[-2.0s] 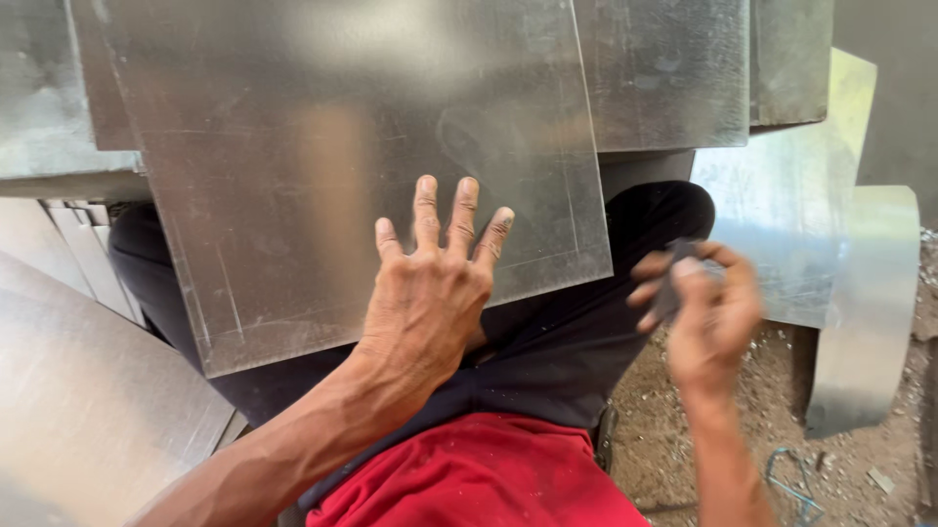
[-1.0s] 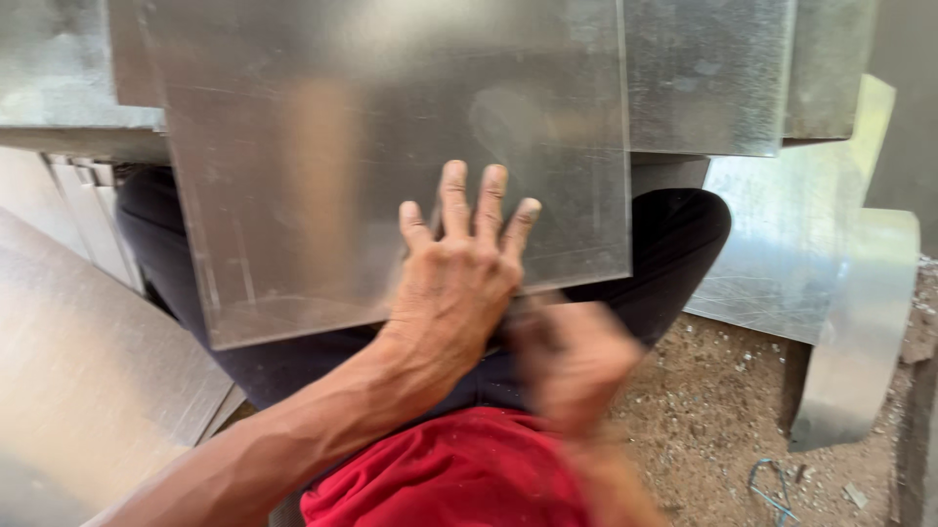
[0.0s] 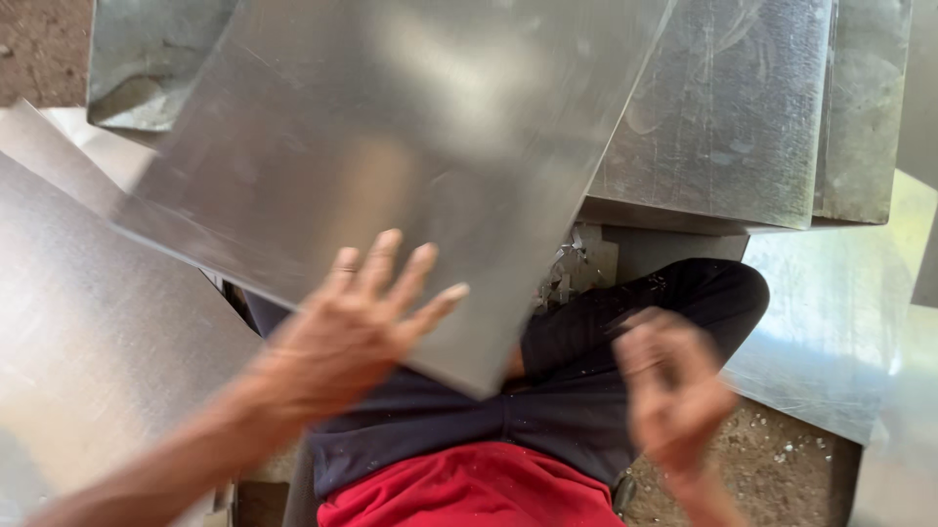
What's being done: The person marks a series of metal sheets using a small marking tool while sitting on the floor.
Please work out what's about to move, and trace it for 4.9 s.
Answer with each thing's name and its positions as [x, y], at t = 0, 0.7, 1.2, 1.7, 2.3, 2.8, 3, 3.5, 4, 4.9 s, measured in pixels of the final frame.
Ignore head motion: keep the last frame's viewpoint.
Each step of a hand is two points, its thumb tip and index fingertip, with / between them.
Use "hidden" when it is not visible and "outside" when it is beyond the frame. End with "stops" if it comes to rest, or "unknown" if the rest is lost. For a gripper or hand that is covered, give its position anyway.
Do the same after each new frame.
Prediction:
small dark marking tool: [630, 325] [624, 224] [594, 263] [556, 314] [657, 329] [622, 267] [603, 204] [618, 236] [632, 268] [641, 297]
rectangular metal sheet: [418, 132] [347, 159] [386, 151] [388, 159] [382, 161] [342, 133] [336, 131] [334, 120] [399, 127] [425, 156]
left hand: [383, 322]/[444, 286] [429, 334]/[515, 277] [476, 311]/[570, 250] [510, 315]/[577, 243] [474, 314]/[560, 247] [410, 271]/[508, 225] [449, 289]/[506, 232] [431, 293]/[493, 237] [404, 307]/[454, 228] [462, 292]/[532, 229]
right hand: [644, 334]/[637, 326] [631, 240]/[632, 225] [604, 398]/[588, 390] [567, 300]/[580, 285] [641, 337]/[651, 320] [636, 277]/[644, 263] [605, 204]/[608, 197] [553, 324]/[529, 307] [634, 276]/[634, 253] [641, 299]/[648, 287]

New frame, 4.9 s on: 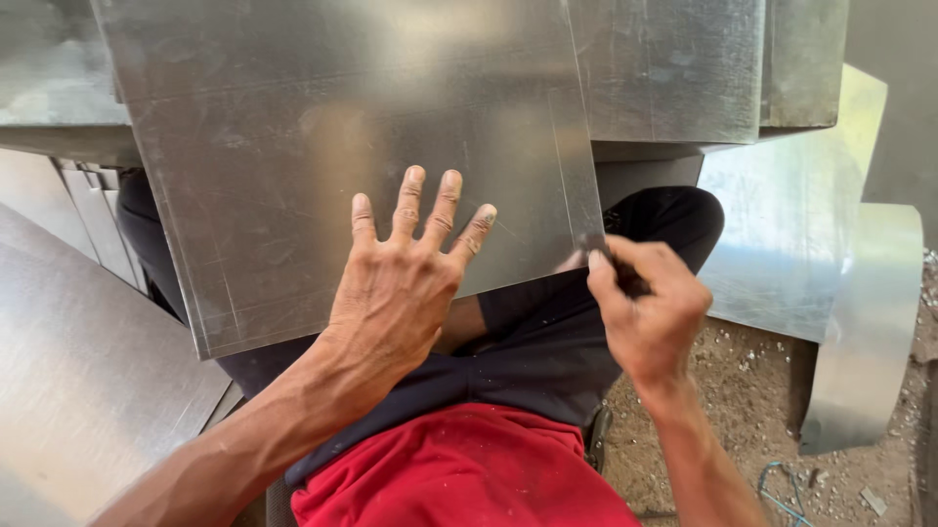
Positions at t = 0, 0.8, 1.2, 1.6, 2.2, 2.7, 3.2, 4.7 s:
small dark marking tool: [616, 266] [632, 279] [491, 305] [543, 152] [688, 324] [785, 437] [771, 374] [716, 221]
rectangular metal sheet: [363, 132] [362, 135] [342, 128] [311, 109] [351, 69] [609, 182] [861, 183] [836, 211]
rectangular metal sheet: [667, 67] [667, 67] [667, 67] [667, 67] [667, 67] [667, 67] [667, 67] [504, 60]
left hand: [425, 281]/[494, 205] [419, 288]/[489, 209] [397, 278]/[464, 208] [331, 280]/[408, 227] [306, 284]/[278, 191] [450, 340]/[447, 331] [821, 316]/[803, 307] [482, 249]/[582, 194]
right hand: [615, 269]/[622, 255] [630, 288]/[638, 259] [512, 305]/[521, 286] [563, 174]/[562, 164] [564, 318]/[549, 312] [766, 412]/[741, 416] [805, 348]/[798, 354] [720, 240]/[726, 224]

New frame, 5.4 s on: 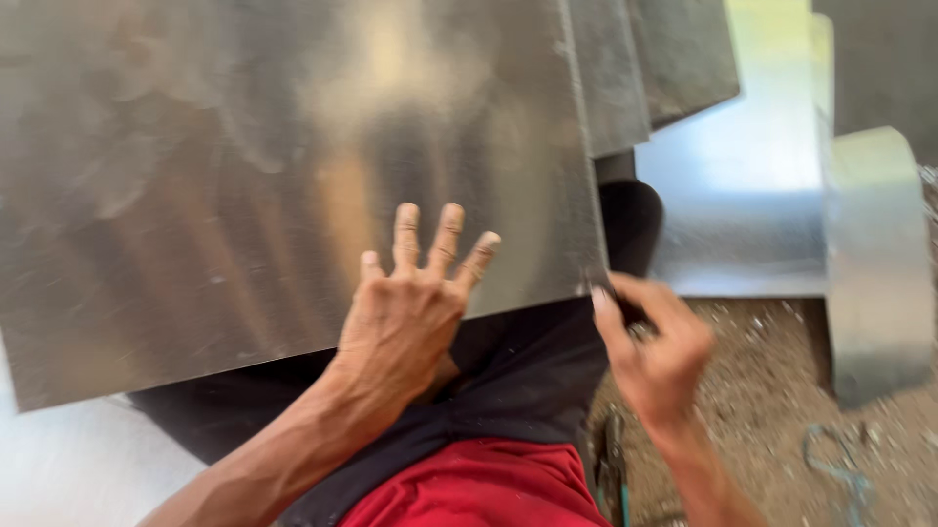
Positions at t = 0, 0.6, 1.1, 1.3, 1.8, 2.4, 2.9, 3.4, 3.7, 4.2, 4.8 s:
small dark marking tool: [613, 296] [690, 297] [486, 330] [641, 309] [515, 239] [547, 257] [475, 262] [562, 267] [568, 275] [563, 310] [476, 201]
rectangular metal sheet: [286, 161] [287, 166] [279, 161] [233, 145] [204, 142] [259, 169] [271, 189] [314, 172] [319, 175] [316, 185] [238, 185]
left hand: [435, 302]/[500, 227] [429, 309]/[499, 241] [423, 314]/[488, 237] [356, 319]/[432, 249] [384, 296]/[432, 230] [310, 371]/[324, 284] [330, 369]/[383, 286] [402, 338]/[439, 232] [396, 324]/[440, 239] [394, 327]/[433, 239] [327, 321]/[372, 253]
right hand: [607, 304]/[616, 290] [702, 276]/[686, 267] [527, 317]/[539, 297] [609, 287]/[620, 282] [530, 240]/[507, 239] [559, 267]/[551, 249] [482, 257]/[468, 265] [547, 266]/[553, 251] [532, 268]/[560, 263] [529, 306]/[536, 293] [497, 228]/[498, 216]

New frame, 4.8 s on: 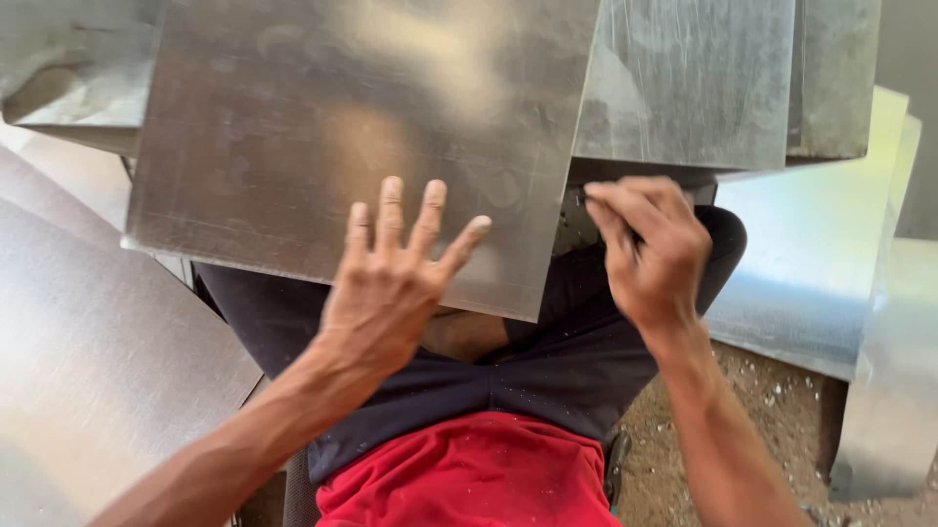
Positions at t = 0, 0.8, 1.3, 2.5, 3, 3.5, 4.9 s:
small dark marking tool: [583, 195] [715, 296] [604, 192] [696, 306] [607, 299] [572, 182] [545, 326]
rectangular metal sheet: [366, 110] [358, 121] [360, 136] [385, 132] [343, 110] [283, 111] [358, 147]
left hand: [409, 267]/[478, 214] [242, 313]/[250, 235] [410, 307]/[494, 252] [448, 284]/[526, 216] [404, 255]/[485, 205] [417, 271]/[480, 207] [376, 323]/[444, 251]
right hand: [595, 225]/[600, 214] [751, 277]/[694, 257] [619, 197]/[621, 190] [708, 321]/[683, 304] [594, 287]/[601, 282] [590, 188]/[584, 185] [539, 316]/[534, 314]

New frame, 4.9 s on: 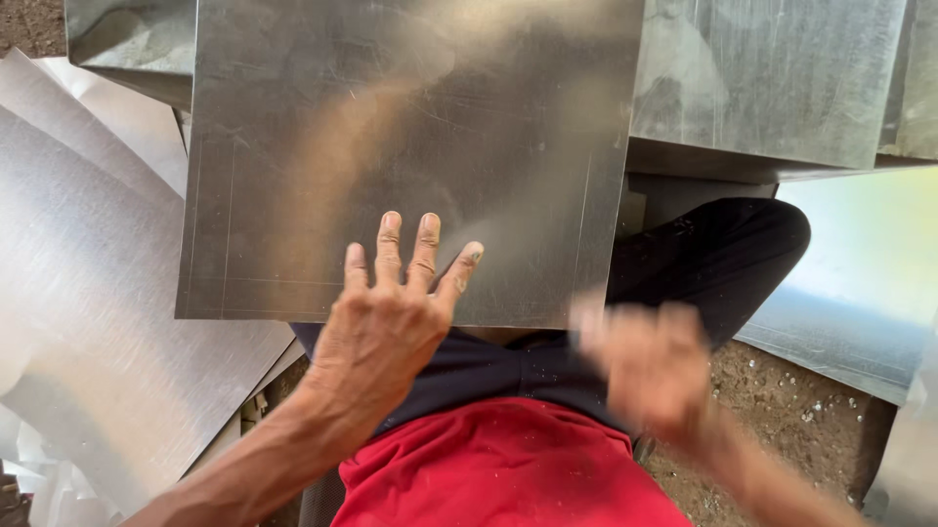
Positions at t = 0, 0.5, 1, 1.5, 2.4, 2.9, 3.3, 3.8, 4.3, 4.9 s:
small dark marking tool: [586, 322] [673, 272] [742, 295] [551, 305] [662, 378] [708, 408] [801, 449] [737, 459] [804, 411] [771, 218]
rectangular metal sheet: [410, 117] [459, 132] [430, 134] [407, 121] [374, 76] [572, 162] outside [905, 274] stops
metal sheet with whitish smudges: [762, 76] [762, 76] [762, 76] [762, 76] [762, 76] [762, 76] [762, 76] [762, 76] [693, 24] [591, 111]
left hand: [409, 304]/[484, 235] [479, 285]/[546, 211] [463, 287]/[528, 214] [421, 292]/[491, 219] [346, 284]/[416, 237] [373, 305]/[362, 312] [801, 381]/[788, 370] [740, 300]/[777, 222] [601, 183]/[576, 189] [525, 324]/[641, 284]
right hand: [581, 311]/[576, 308] [640, 269]/[642, 258] [752, 313]/[731, 298] [584, 303]/[595, 291] [560, 349]/[556, 338] [672, 399]/[680, 412] [881, 466]/[831, 439] [759, 431]/[740, 416] [825, 402]/[808, 372] [798, 247]/[798, 233]

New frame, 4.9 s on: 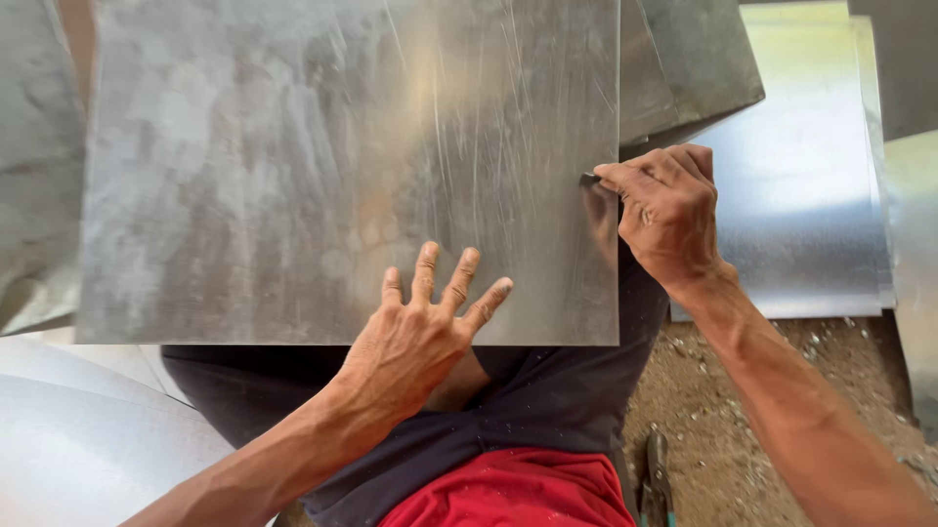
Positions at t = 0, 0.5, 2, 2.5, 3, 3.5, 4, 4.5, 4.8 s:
small dark marking tool: [592, 180] [666, 292] [575, 215] [606, 304] [486, 180] [572, 318] [596, 296] [601, 314] [589, 321]
metal sheet with whitish smudges: [352, 161] [383, 164] [286, 167] [298, 192] [300, 198] [338, 207] [364, 216] [362, 221] [312, 205]
left hand: [427, 350]/[504, 276] [470, 332]/[543, 240] [403, 306]/[469, 244] [381, 355]/[437, 309] [344, 336]/[393, 281] [409, 326]/[445, 245] [433, 329]/[481, 257] [434, 333]/[482, 253] [361, 329]/[416, 268]
right hand: [625, 194]/[617, 184] [666, 296]/[671, 286] [592, 240]/[591, 228] [617, 321]/[609, 319] [511, 194]/[509, 185] [555, 334]/[559, 327] [576, 277]/[585, 275] [579, 305]/[588, 288] [571, 320]/[577, 299]

